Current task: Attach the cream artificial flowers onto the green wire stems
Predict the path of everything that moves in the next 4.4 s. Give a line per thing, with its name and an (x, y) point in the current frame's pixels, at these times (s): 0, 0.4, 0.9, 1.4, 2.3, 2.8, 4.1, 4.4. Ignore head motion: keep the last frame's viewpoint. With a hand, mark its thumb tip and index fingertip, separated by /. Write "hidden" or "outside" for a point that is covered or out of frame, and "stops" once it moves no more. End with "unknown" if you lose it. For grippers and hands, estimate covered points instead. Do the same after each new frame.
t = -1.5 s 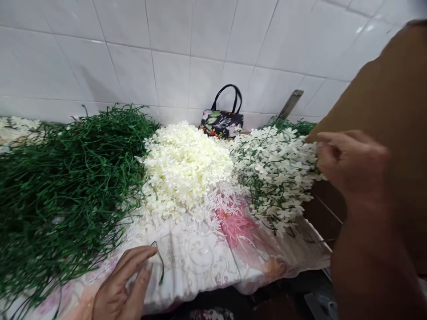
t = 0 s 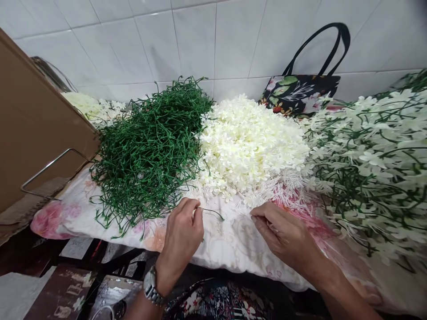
green wire stem: (209, 211) (216, 212) (224, 213) (223, 213) (222, 216) (222, 219) hidden (228, 217)
cream artificial flower: hidden hidden (230, 192) (225, 202) (227, 223) (226, 227) (256, 234) (255, 232)
white plastic stamen: (252, 216) (263, 211) (264, 211) (258, 216) (243, 223) (233, 228) (263, 234) (262, 232)
left hand: (197, 208)/(203, 211) (224, 195)/(230, 199) (225, 194)/(232, 197) (226, 201)/(224, 201) (227, 225)/(229, 225) (229, 229)/(222, 227) (216, 220)/(227, 227) (220, 213)/(225, 224)
right hand: (258, 217)/(253, 221) (269, 215)/(263, 216) (271, 215)/(263, 216) (265, 215)/(256, 221) (237, 225)/(229, 231) (234, 239)/(229, 218) (264, 236)/(264, 242) (261, 233)/(261, 239)

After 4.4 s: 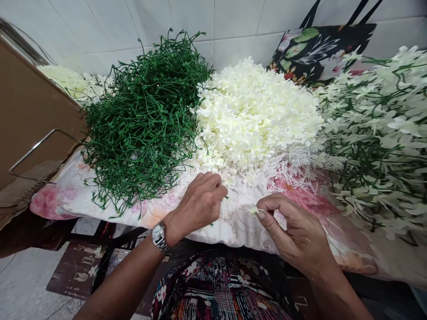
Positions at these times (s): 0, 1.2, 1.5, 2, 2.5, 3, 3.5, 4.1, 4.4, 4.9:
green wire stem: (225, 196) (220, 221) (219, 221) (212, 221) (218, 225) (214, 252) (214, 226) (213, 224) stops
cream artificial flower: (254, 211) (224, 220) (223, 220) (221, 221) (227, 223) (225, 225) (220, 223) (218, 217) (216, 215) (214, 219)
white plastic stamen: (261, 211) (231, 219) (230, 219) (228, 220) (232, 223) hidden hidden hidden hidden (221, 220)
left hand: (217, 193)/(222, 203) (214, 219)/(225, 227) (216, 223)/(223, 228) (214, 223)/(215, 228) (218, 225)/(224, 229) (217, 220)/(219, 223) (216, 221)/(218, 230) (213, 218)/(217, 227) (212, 216)/(215, 220) (211, 217)/(213, 222)
right hand: (260, 211)/(259, 217) (232, 220)/(228, 224) (231, 221)/(226, 225) (223, 231)/(220, 204) (230, 223)/(227, 226) (228, 224)/(223, 227) (227, 224)/(223, 231) (226, 217)/(220, 225) (220, 217)/(218, 222) (219, 228)/(212, 214)

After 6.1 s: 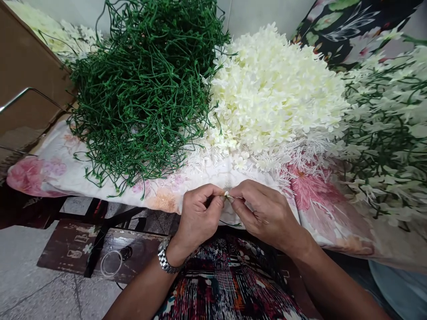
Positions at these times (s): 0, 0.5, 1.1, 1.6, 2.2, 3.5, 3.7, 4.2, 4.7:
green wire stem: (227, 223) (223, 221) (221, 224) (220, 224) (224, 198) (223, 217) stops
left hand: (221, 197)/(226, 205) (219, 192)/(225, 200) (218, 195)/(221, 199) (219, 198)/(225, 203) (221, 197)/(229, 202) (219, 200)/(225, 207) (216, 200)/(224, 206) (217, 199)/(224, 208) (216, 199)/(216, 203)
right hand: (236, 197)/(231, 207) (233, 192)/(228, 203) (232, 204)/(230, 192) (234, 198)/(229, 204) (238, 195)/(230, 201) (235, 199)/(228, 204) (234, 197)/(228, 202) (232, 197)/(227, 202) (239, 205)/(235, 197)

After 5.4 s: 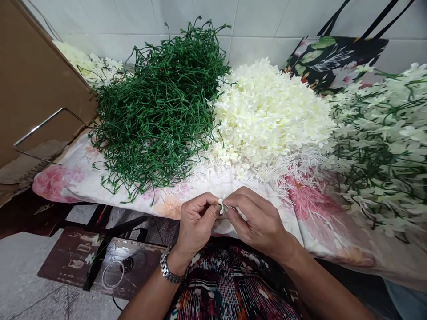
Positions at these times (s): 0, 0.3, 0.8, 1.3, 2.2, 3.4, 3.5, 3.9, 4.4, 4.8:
green wire stem: (221, 219) (220, 216) (231, 211) (220, 188) (236, 173) (239, 204) (236, 205) (232, 206) stops
cream artificial flower: (221, 206) (209, 198) (214, 214) (205, 189) hidden (224, 214) (219, 212) (219, 210) (215, 211) (217, 216)
white plastic stamen: (220, 199) (214, 196) (215, 215) (205, 188) hidden (225, 214) (219, 212) (219, 210) (216, 211) (218, 216)
left hand: (221, 204)/(221, 213) (212, 201)/(205, 200) (233, 225)/(234, 214) (227, 190)/(230, 193) (232, 175)/(240, 177) (240, 208)/(248, 210) (236, 206)/(242, 207) (236, 207)/(241, 209) (233, 207)/(237, 209) (232, 209)/(244, 209)
right hand: (228, 207)/(221, 211) (251, 210)/(245, 197) (241, 224)/(228, 227) (255, 181)/(256, 189) (271, 178)/(263, 185) (260, 202)/(252, 211) (258, 206)/(250, 213) (251, 207)/(243, 216) (249, 210)/(242, 212) (257, 210)/(251, 214)

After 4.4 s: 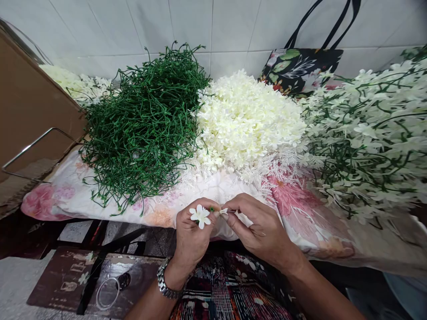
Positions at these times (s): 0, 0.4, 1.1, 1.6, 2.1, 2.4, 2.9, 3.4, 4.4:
green wire stem: (212, 210) (213, 210) (219, 219) (217, 218) (215, 217) (214, 217) hidden hidden (205, 216)
cream artificial flower: (200, 216) (201, 221) (214, 228) (217, 225) (218, 223) (209, 221) (213, 230) (217, 225) (191, 221)
cream artificial flower: (222, 212) (228, 213) (225, 216) (223, 212) (221, 210) (219, 211) (221, 214) (220, 211) (213, 215)
white plastic stamen: (201, 216) (202, 221) (221, 230) (225, 227) (225, 223) (215, 222) (221, 232) (223, 225) (192, 221)
left hand: (216, 211)/(220, 212) (215, 212)/(226, 211) (207, 228)/(218, 236) (205, 227)/(218, 230) (205, 226)/(214, 231) (206, 222)/(215, 230) (207, 227)/(214, 236) (206, 229)/(215, 232) (209, 213)/(215, 221)
right hand: (229, 212)/(223, 214) (237, 211)/(232, 216) (231, 214)/(229, 222) (227, 212)/(225, 219) (224, 211)/(221, 217) (228, 214)/(223, 207) (228, 216)/(221, 220) (226, 212)/(221, 217) (223, 218)/(216, 218)

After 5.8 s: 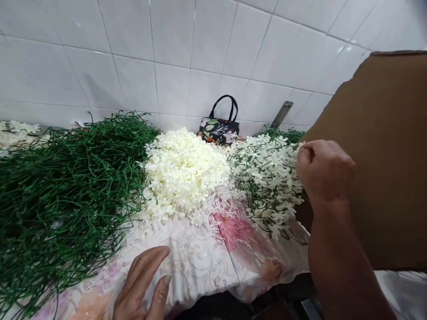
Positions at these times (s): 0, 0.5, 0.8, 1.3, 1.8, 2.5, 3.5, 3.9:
cream artificial flower: (301, 146) (313, 154) hidden hidden hidden hidden hidden hidden
left hand: (162, 274)/(167, 252) (160, 274)/(170, 261) (159, 270)/(169, 261) (162, 243)/(170, 242) (181, 201)/(184, 202) (160, 246)/(165, 250) (157, 269)/(167, 265) (187, 266)/(196, 264)
right hand: (307, 149)/(300, 160) (322, 167)/(311, 168) (233, 214)/(230, 219) (203, 230)/(204, 238) (210, 207)/(208, 213) (209, 212)/(208, 219) (223, 241)/(221, 246) (224, 242)/(219, 247)

